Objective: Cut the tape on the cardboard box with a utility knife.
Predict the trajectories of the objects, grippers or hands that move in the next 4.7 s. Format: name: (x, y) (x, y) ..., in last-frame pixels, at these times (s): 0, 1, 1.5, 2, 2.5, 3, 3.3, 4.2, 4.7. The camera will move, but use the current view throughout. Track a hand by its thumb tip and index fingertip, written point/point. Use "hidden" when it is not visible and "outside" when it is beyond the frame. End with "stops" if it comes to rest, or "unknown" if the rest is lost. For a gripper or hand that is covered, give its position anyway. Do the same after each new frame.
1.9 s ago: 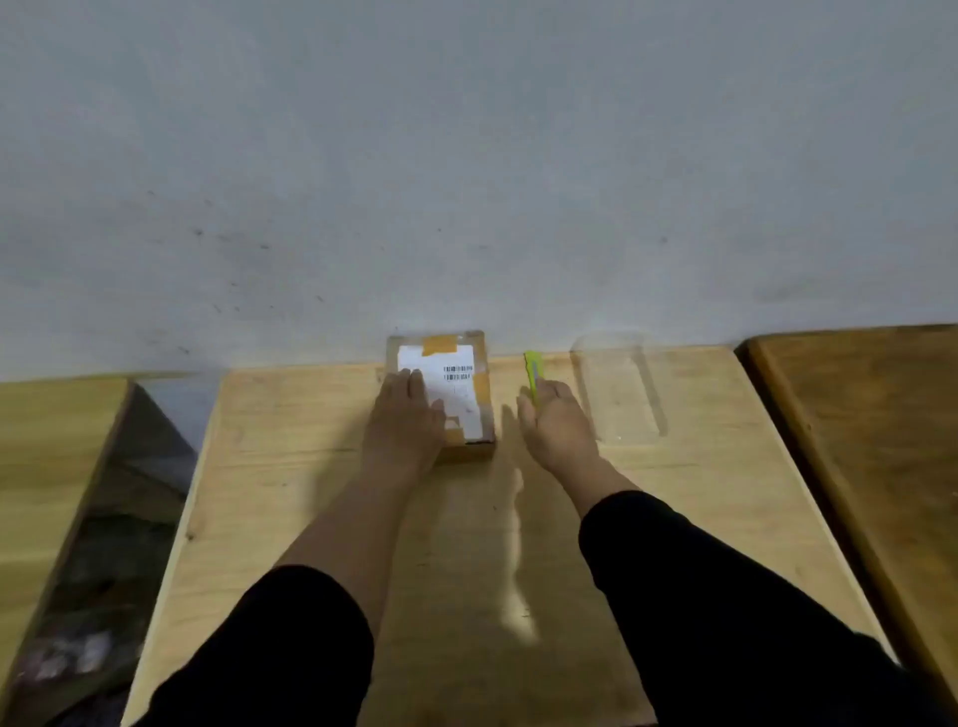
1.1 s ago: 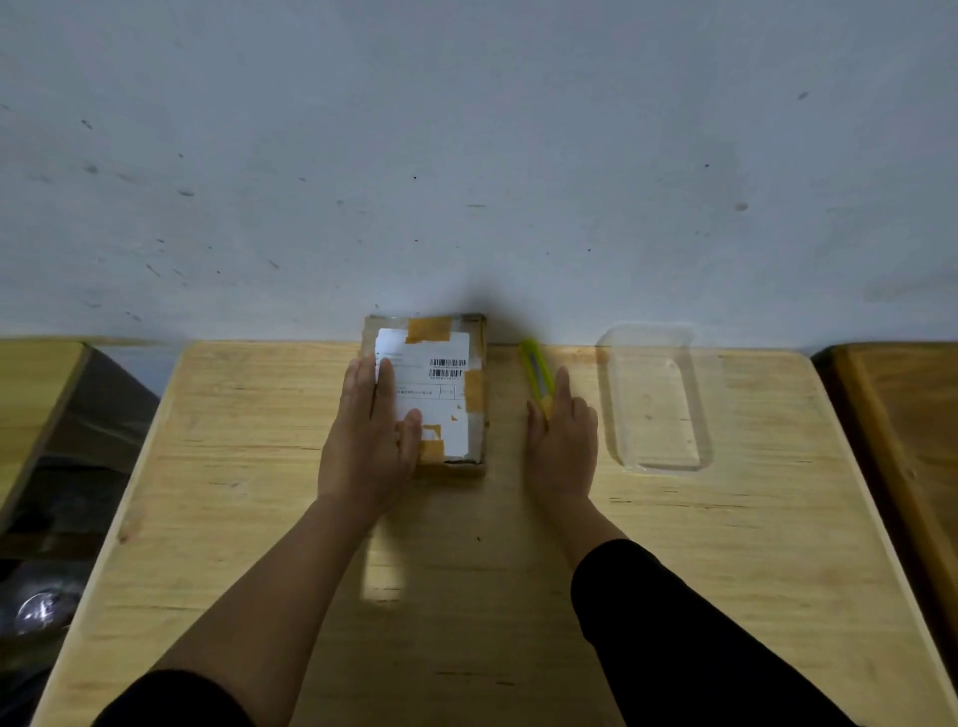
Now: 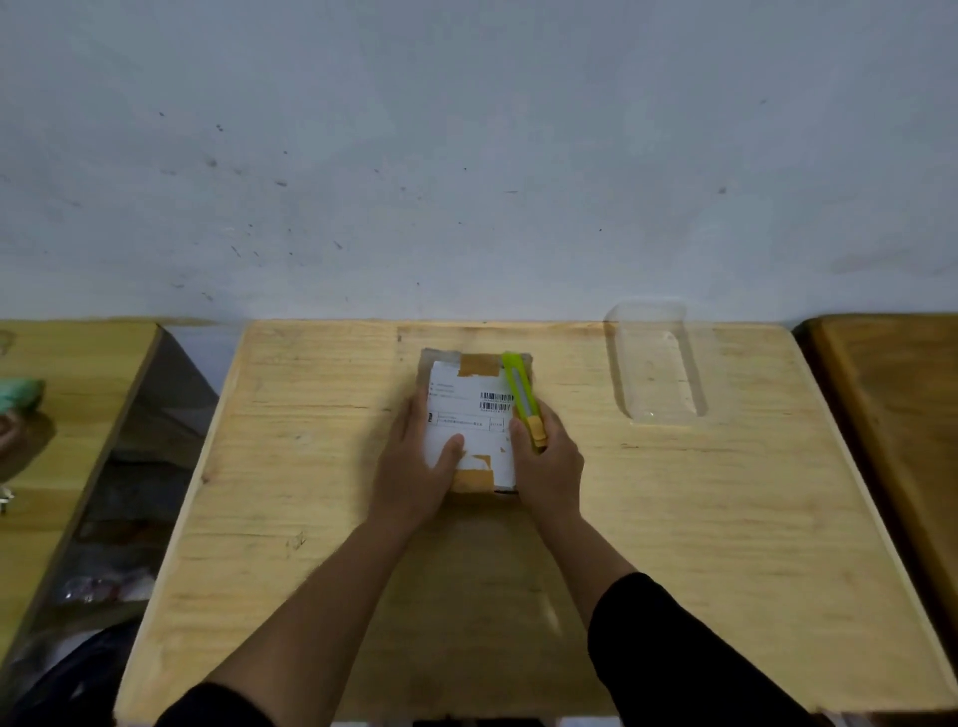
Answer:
cardboard box with white label: (472, 426) (481, 531) (483, 527) (493, 523) (503, 517) (506, 517) (503, 520) (492, 526) (491, 526)
green and yellow utility knife: (525, 400) (549, 527) (546, 519) (531, 438) (536, 425) (537, 423) (558, 430) (597, 571) (588, 582)
left hand: (459, 432)/(417, 375) (471, 540)/(420, 473) (468, 532)/(421, 470) (487, 519)/(423, 458) (499, 517)/(437, 458) (503, 516)/(438, 455) (500, 519)/(435, 457) (471, 546)/(430, 484) (468, 547)/(428, 489)
right hand: (516, 417)/(530, 397) (562, 552)/(561, 500) (551, 533)/(544, 499) (547, 435)/(525, 418) (557, 419)/(529, 410) (555, 417)/(525, 407) (580, 423)/(547, 413) (602, 600)/(600, 542) (595, 605)/(599, 549)

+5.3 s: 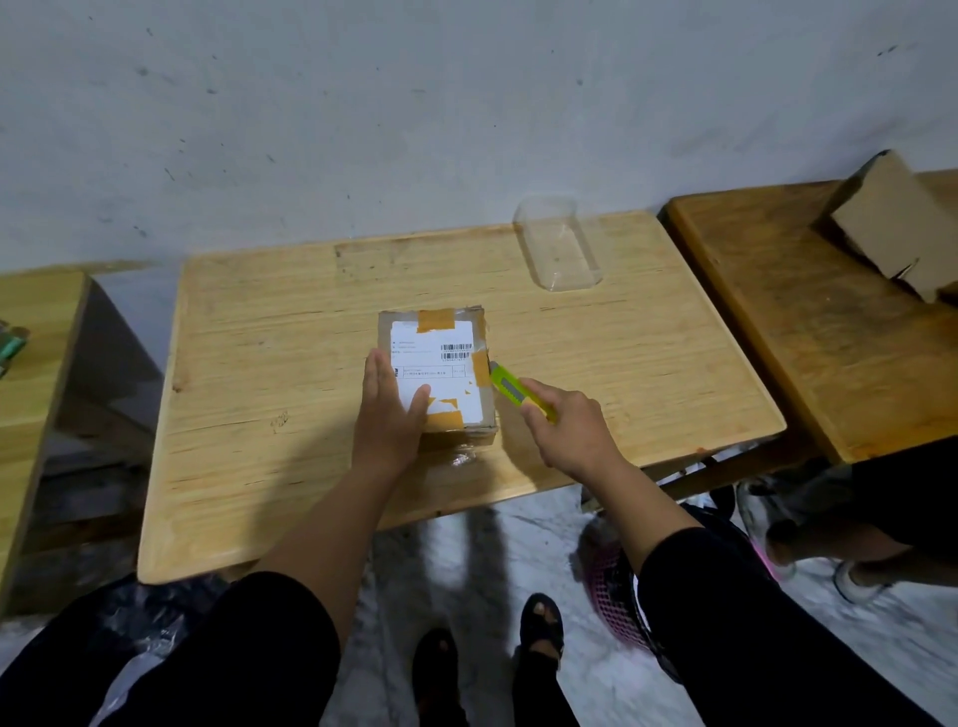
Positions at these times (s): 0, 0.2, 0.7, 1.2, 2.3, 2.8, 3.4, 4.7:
green and yellow utility knife: (521, 394) (526, 409) (479, 423) (473, 416) (492, 401) (490, 412) (497, 403) (493, 250)
left hand: (421, 383)/(376, 346) (420, 383)/(377, 346) (391, 394)/(374, 358) (392, 394)/(375, 358) (390, 392)/(374, 356) (390, 392)/(373, 356) (390, 391)/(375, 355) (443, 374)/(389, 335)
right hand: (525, 402)/(519, 374) (530, 418)/(523, 388) (496, 428)/(465, 405) (488, 418)/(456, 400) (499, 408)/(490, 381) (498, 432)/(482, 379) (508, 428)/(509, 392) (463, 289)/(457, 288)

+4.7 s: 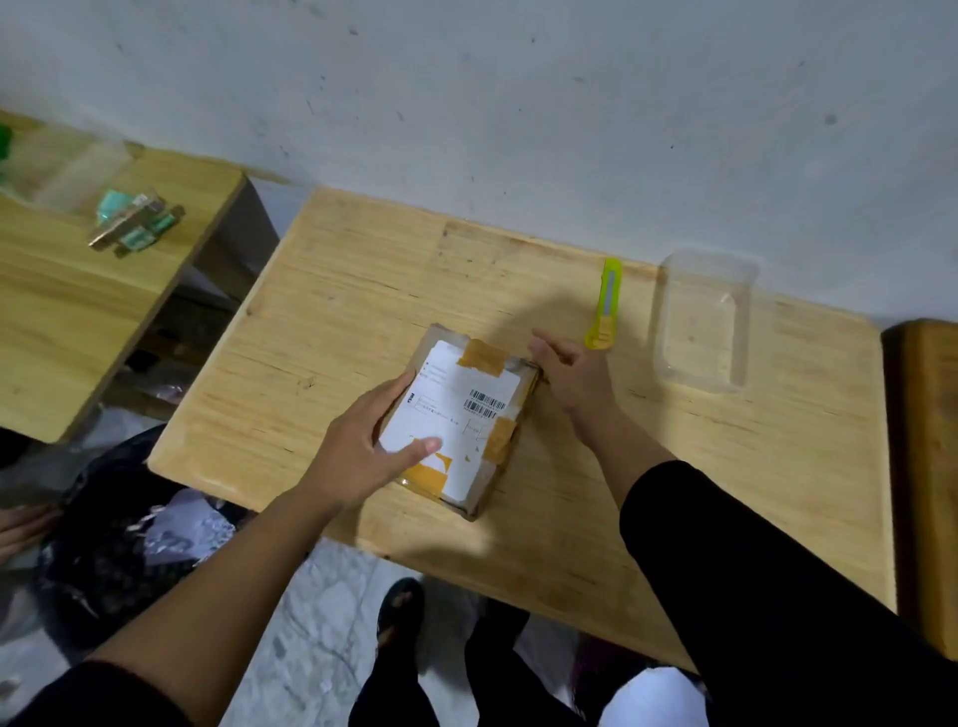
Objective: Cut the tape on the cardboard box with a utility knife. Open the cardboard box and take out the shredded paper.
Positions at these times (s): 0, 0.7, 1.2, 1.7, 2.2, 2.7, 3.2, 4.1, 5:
cardboard box with white label: (460, 420) (454, 381) (457, 389) (458, 388) (444, 398) (475, 369) stops
white shredded paper: hidden hidden hidden hidden (468, 388) (468, 388) (485, 390) (484, 402) (590, 412)
left hand: (440, 439)/(415, 366) (392, 351)/(366, 323) (421, 434)/(401, 328) (424, 427)/(398, 331) (420, 434)/(399, 335) (425, 418)/(410, 348) (463, 424)/(484, 328) (458, 423)/(480, 351) (551, 433)/(598, 338)
right hand: (528, 343)/(529, 336) (522, 404)/(529, 396) (482, 462)/(537, 422) (487, 453)/(496, 438) (526, 374)/(515, 365) (531, 304)/(553, 280) (492, 435)/(496, 338) (485, 409)/(490, 352) (587, 462)/(613, 350)

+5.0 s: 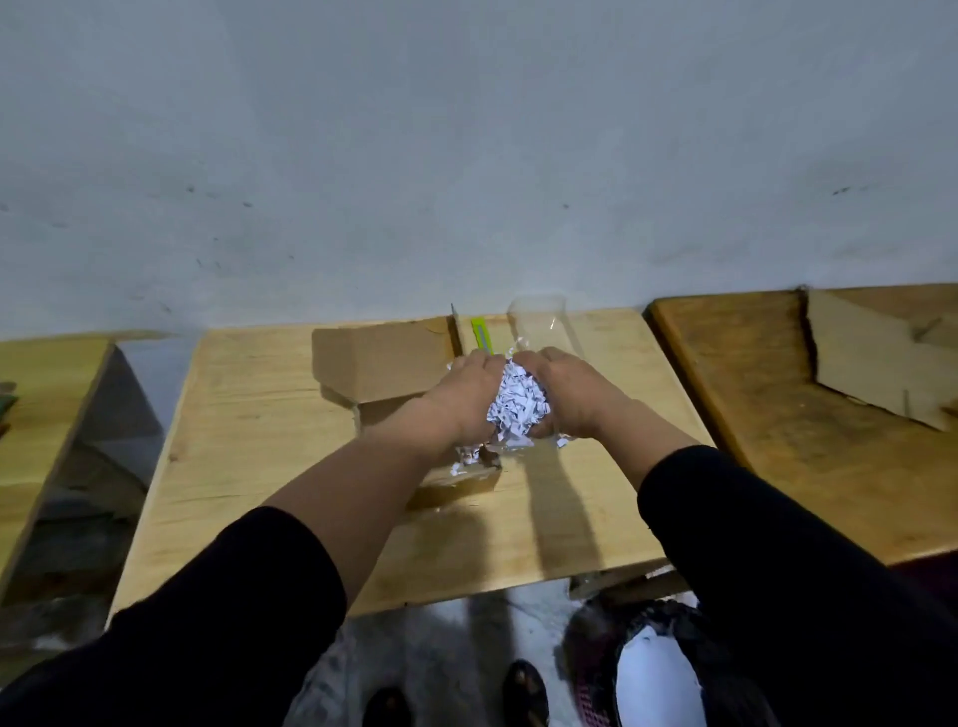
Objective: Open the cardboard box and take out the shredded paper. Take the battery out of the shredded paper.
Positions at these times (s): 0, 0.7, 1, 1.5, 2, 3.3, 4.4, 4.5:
cardboard box with white label: (412, 417) (412, 417) (412, 417) (412, 417) (412, 417) (398, 439) (417, 428) (417, 426)
white shredded paper: (516, 403) (579, 474) (581, 458) (576, 474) (570, 459) stops
left hand: (499, 426)/(501, 355) (579, 490)/(561, 421) (581, 477)/(552, 411) (559, 437)/(539, 408) (388, 434)/(364, 397) (350, 440)/(332, 408) (361, 431)/(348, 396) (361, 430)/(347, 395)
right hand: (529, 434)/(513, 359) (582, 483)/(571, 431) (597, 486)/(585, 398) (585, 435)/(580, 404) (446, 440)/(437, 408) (446, 475)/(369, 446) (389, 454)/(369, 452) (388, 446)/(365, 439)

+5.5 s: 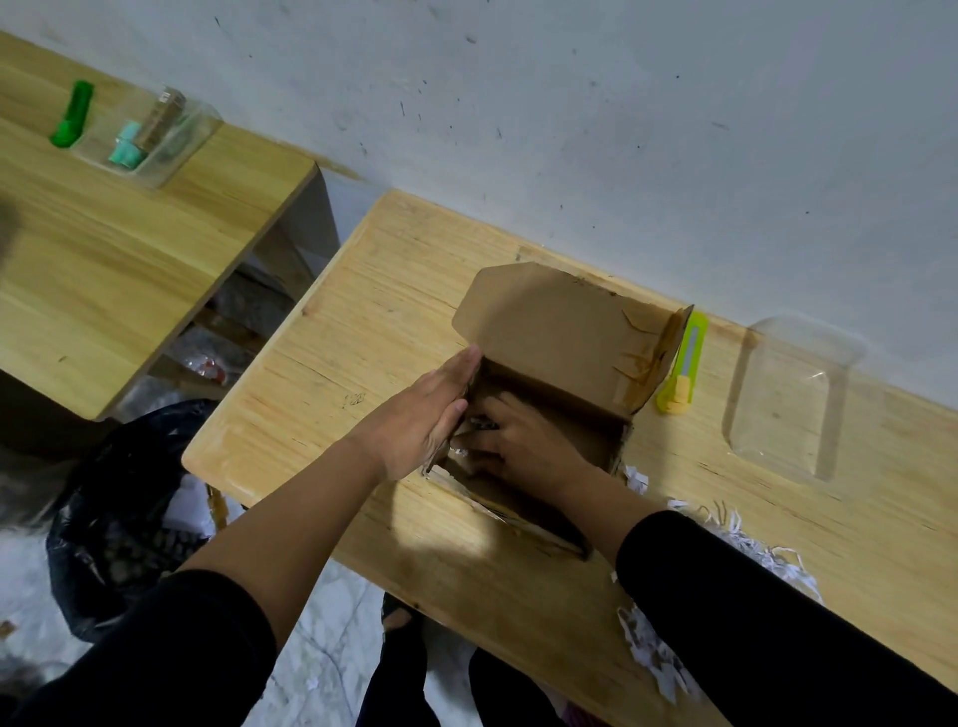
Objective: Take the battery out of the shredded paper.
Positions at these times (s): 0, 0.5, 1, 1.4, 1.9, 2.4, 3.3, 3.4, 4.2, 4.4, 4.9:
white shredded paper: (711, 577) (711, 577) (711, 577) (711, 577) (711, 577) (684, 600) (702, 591) (700, 588) (705, 576) stops
teal battery pack with red stripe: hidden hidden hidden hidden hidden hidden (736, 599) (736, 599) (733, 583) (732, 562) (746, 559)
left hand: (464, 399)/(478, 341) (465, 399)/(479, 342) (467, 398)/(482, 342) (468, 398)/(478, 345) (471, 404)/(484, 357) (660, 548)/(672, 520) (676, 514)/(684, 498) (656, 525)/(665, 506) (700, 558)/(706, 522) (699, 561)/(704, 514) (702, 555)/(698, 497)
right hand: (470, 468)/(459, 450) (495, 438)/(478, 426) (502, 446)/(485, 441) (533, 427)/(527, 420) (670, 523)/(657, 489) (714, 593)/(741, 547) (885, 640)/(879, 604) (876, 652)/(869, 609) (799, 623)/(767, 576) (787, 608)/(769, 548) (795, 611)/(801, 578)

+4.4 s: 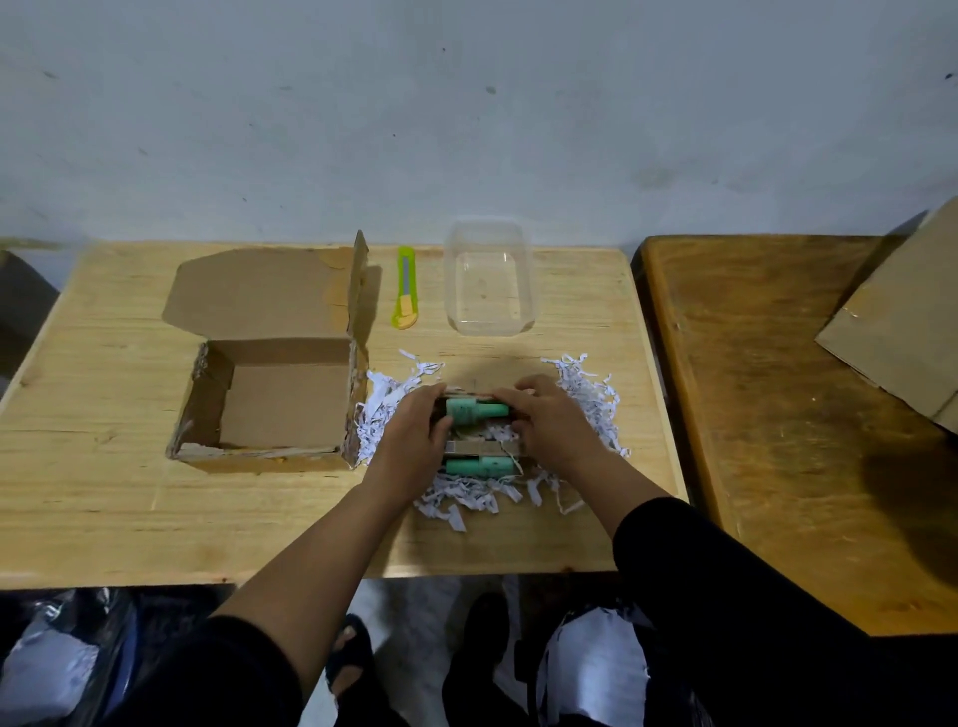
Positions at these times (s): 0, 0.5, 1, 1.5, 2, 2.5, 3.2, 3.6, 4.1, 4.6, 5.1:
teal battery pack with red stripe: (474, 408) (478, 399) (588, 334) (585, 300) (569, 290) stops
teal battery pack with black stripe: (479, 460) (479, 460) (479, 460) (479, 460) (479, 460) (477, 461) (488, 438) (479, 429) (508, 395) (583, 370) (624, 309)
left hand: (445, 417)/(441, 383) (448, 412)/(434, 374) (454, 401)/(459, 387) (448, 427)/(456, 388) (446, 417)/(457, 383) (466, 473)/(469, 432) (456, 433)/(461, 401) (464, 447)/(457, 409) (464, 449)/(451, 388) (465, 455)/(463, 411) (496, 436)/(489, 418)
right hand: (519, 419)/(495, 385) (515, 415)/(516, 392) (600, 360)/(615, 342) (596, 314)/(608, 310) (580, 312)/(589, 319) (499, 463)/(499, 440) (519, 452)/(521, 417) (516, 436)/(516, 404) (546, 420)/(553, 391) (596, 405)/(617, 389) (634, 327)/(652, 327)

